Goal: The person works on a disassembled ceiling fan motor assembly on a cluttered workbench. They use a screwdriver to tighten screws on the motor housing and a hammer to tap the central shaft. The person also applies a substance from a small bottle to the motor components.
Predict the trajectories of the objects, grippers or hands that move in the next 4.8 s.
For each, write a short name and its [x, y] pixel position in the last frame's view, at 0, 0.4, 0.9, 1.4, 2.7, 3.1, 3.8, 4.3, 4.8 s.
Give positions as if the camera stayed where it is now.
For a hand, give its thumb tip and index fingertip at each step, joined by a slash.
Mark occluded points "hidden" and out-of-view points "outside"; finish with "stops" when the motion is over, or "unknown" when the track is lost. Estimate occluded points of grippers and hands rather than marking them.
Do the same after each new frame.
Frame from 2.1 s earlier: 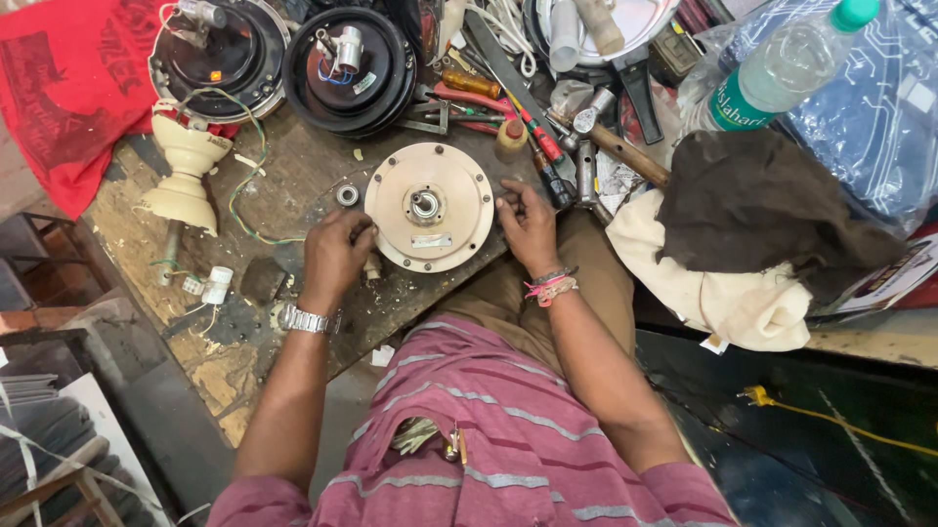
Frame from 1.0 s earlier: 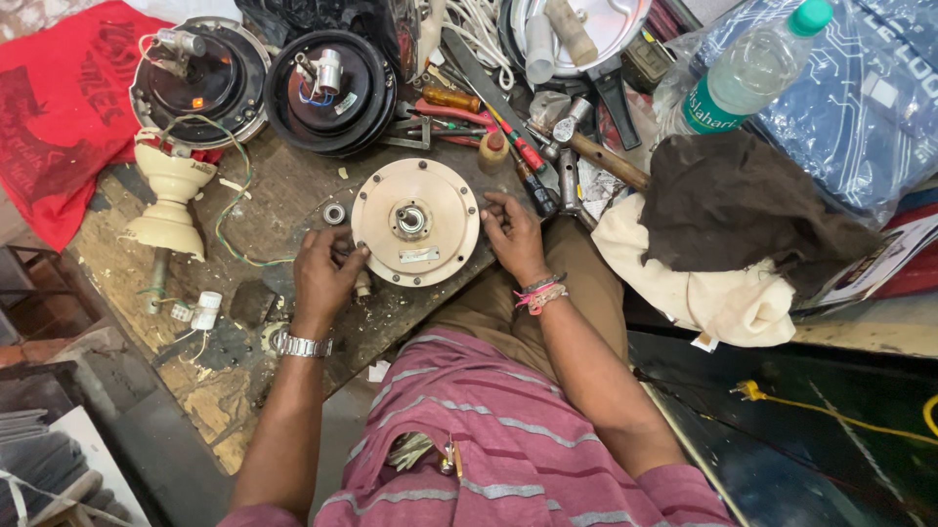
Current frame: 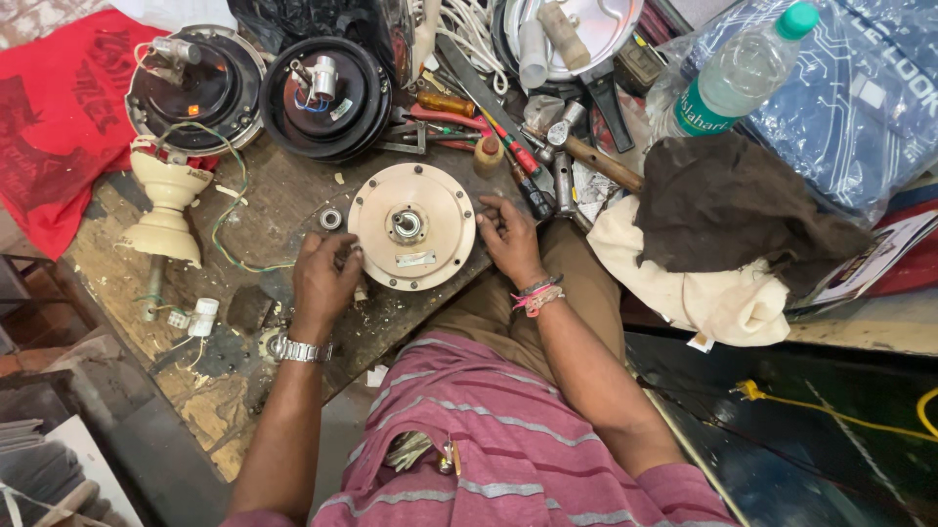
left hand: [357, 253]/[350, 242] [359, 252]/[346, 239] [358, 252]/[349, 243] [357, 252]/[350, 240] [357, 246]/[351, 237] [358, 245]/[350, 238] [409, 212]/[407, 187] [402, 221]/[400, 200] [418, 223]/[385, 212]

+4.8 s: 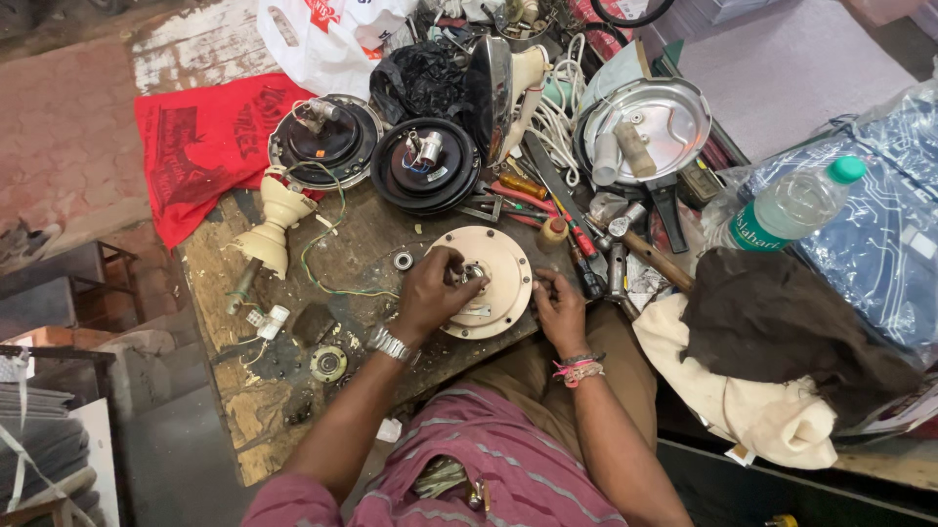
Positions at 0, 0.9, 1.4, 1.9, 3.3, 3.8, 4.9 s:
small dark screw: hidden hidden hidden [315, 337] [323, 420] [479, 349] [540, 297]
left hand: [485, 280]/[458, 266] [295, 403]/[285, 395] [297, 410]/[295, 402] [315, 340]/[315, 336] [328, 426]/[320, 421] [480, 345]/[485, 346] [492, 316]/[456, 247]
right hand: [536, 284]/[537, 272] [532, 285]/[533, 273] [534, 283]/[535, 272] [541, 277]/[544, 267] [523, 289]/[526, 275] [482, 354]/[483, 331] [536, 300]/[543, 292]

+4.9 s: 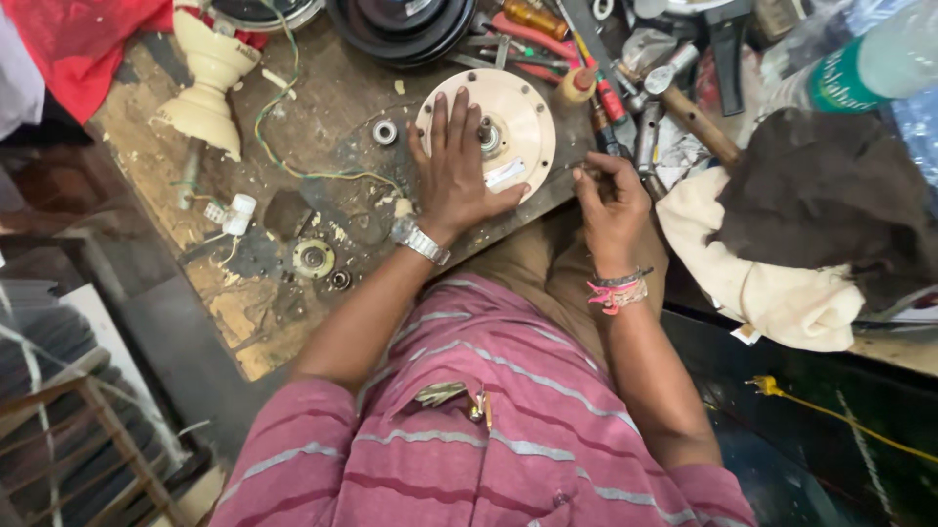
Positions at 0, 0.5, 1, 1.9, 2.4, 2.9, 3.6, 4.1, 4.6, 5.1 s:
small dark screw: [583, 167] [541, 155] [539, 156] [539, 153] [538, 156] [540, 158] [543, 162] [536, 157] [542, 155] [545, 158]
right hand: [578, 172]/[587, 161] [551, 159]/[556, 150] [548, 163]/[551, 153] [543, 165]/[547, 148] [544, 165]/[546, 146] [543, 164]/[549, 150] stops

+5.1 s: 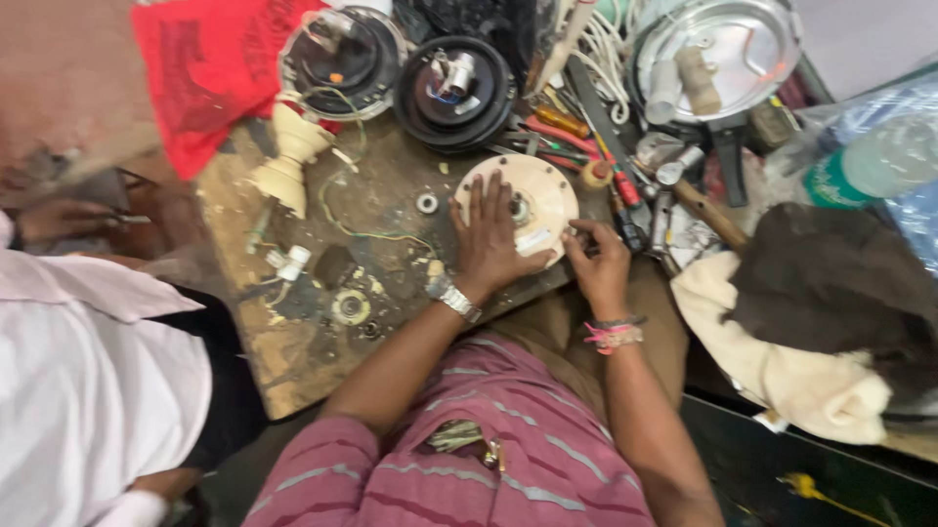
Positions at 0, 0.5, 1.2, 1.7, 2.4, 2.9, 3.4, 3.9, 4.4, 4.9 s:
black-handled screwdriver: [624, 222] [624, 222] [624, 222] [624, 222] [624, 222] [624, 218] [690, 215] [663, 190] [656, 192] [629, 190]
right hand: [565, 235]/[573, 222] [567, 231]/[570, 220] [567, 234]/[568, 219] [566, 230]/[573, 226] [572, 234]/[593, 224] [617, 242]/[630, 219] [691, 218]/[717, 180] [645, 202]/[693, 152] [648, 191]/[718, 142] [612, 203]/[651, 141]

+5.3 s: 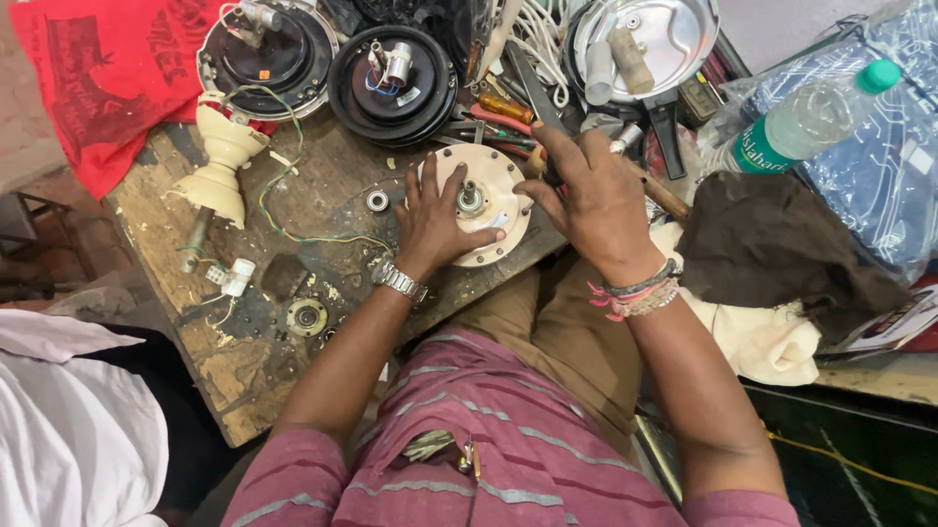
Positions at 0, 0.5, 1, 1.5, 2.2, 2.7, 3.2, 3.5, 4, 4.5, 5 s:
right hand: [529, 186]/[541, 126] [538, 194]/[550, 142] [530, 186]/[550, 118] [533, 189]/[547, 129] [533, 189]/[551, 122] [536, 190]/[546, 137] [543, 193]/[552, 129] [551, 196]/[556, 132] [554, 199]/[548, 148] [548, 183]/[568, 120] [559, 194]/[537, 143]

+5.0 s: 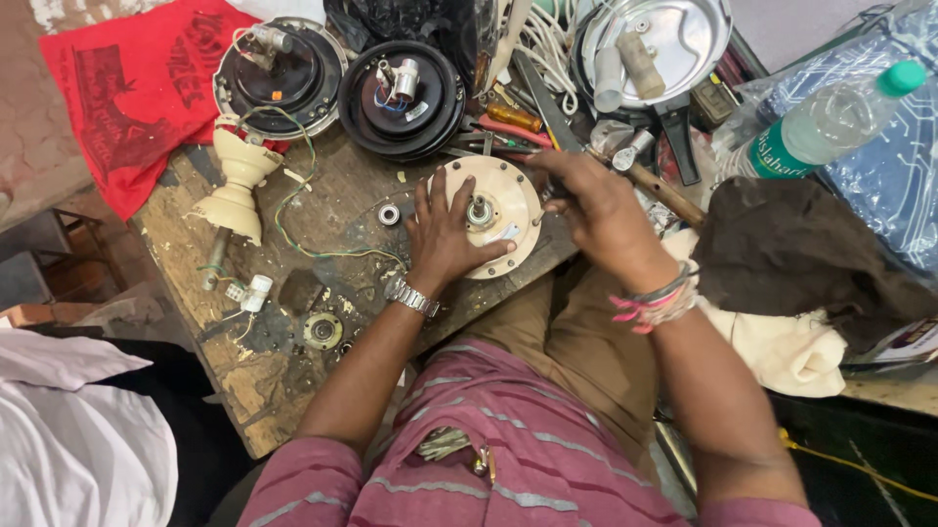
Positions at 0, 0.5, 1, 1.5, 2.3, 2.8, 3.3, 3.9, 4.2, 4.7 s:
black-handled screwdriver: [557, 186] [552, 179] [587, 195] [584, 186] [552, 177] [553, 181] [559, 177] [560, 167] stops
left hand: [510, 253]/[468, 176] [510, 247]/[466, 175] [483, 274]/[445, 211] [496, 271]/[465, 183] stops
right hand: [563, 203]/[537, 155] [552, 181]/[555, 131] [575, 202]/[601, 151] [569, 197]/[595, 143] [539, 188]/[547, 127] [546, 192]/[549, 141] [561, 197]/[551, 148] [555, 183]/[553, 133] stops

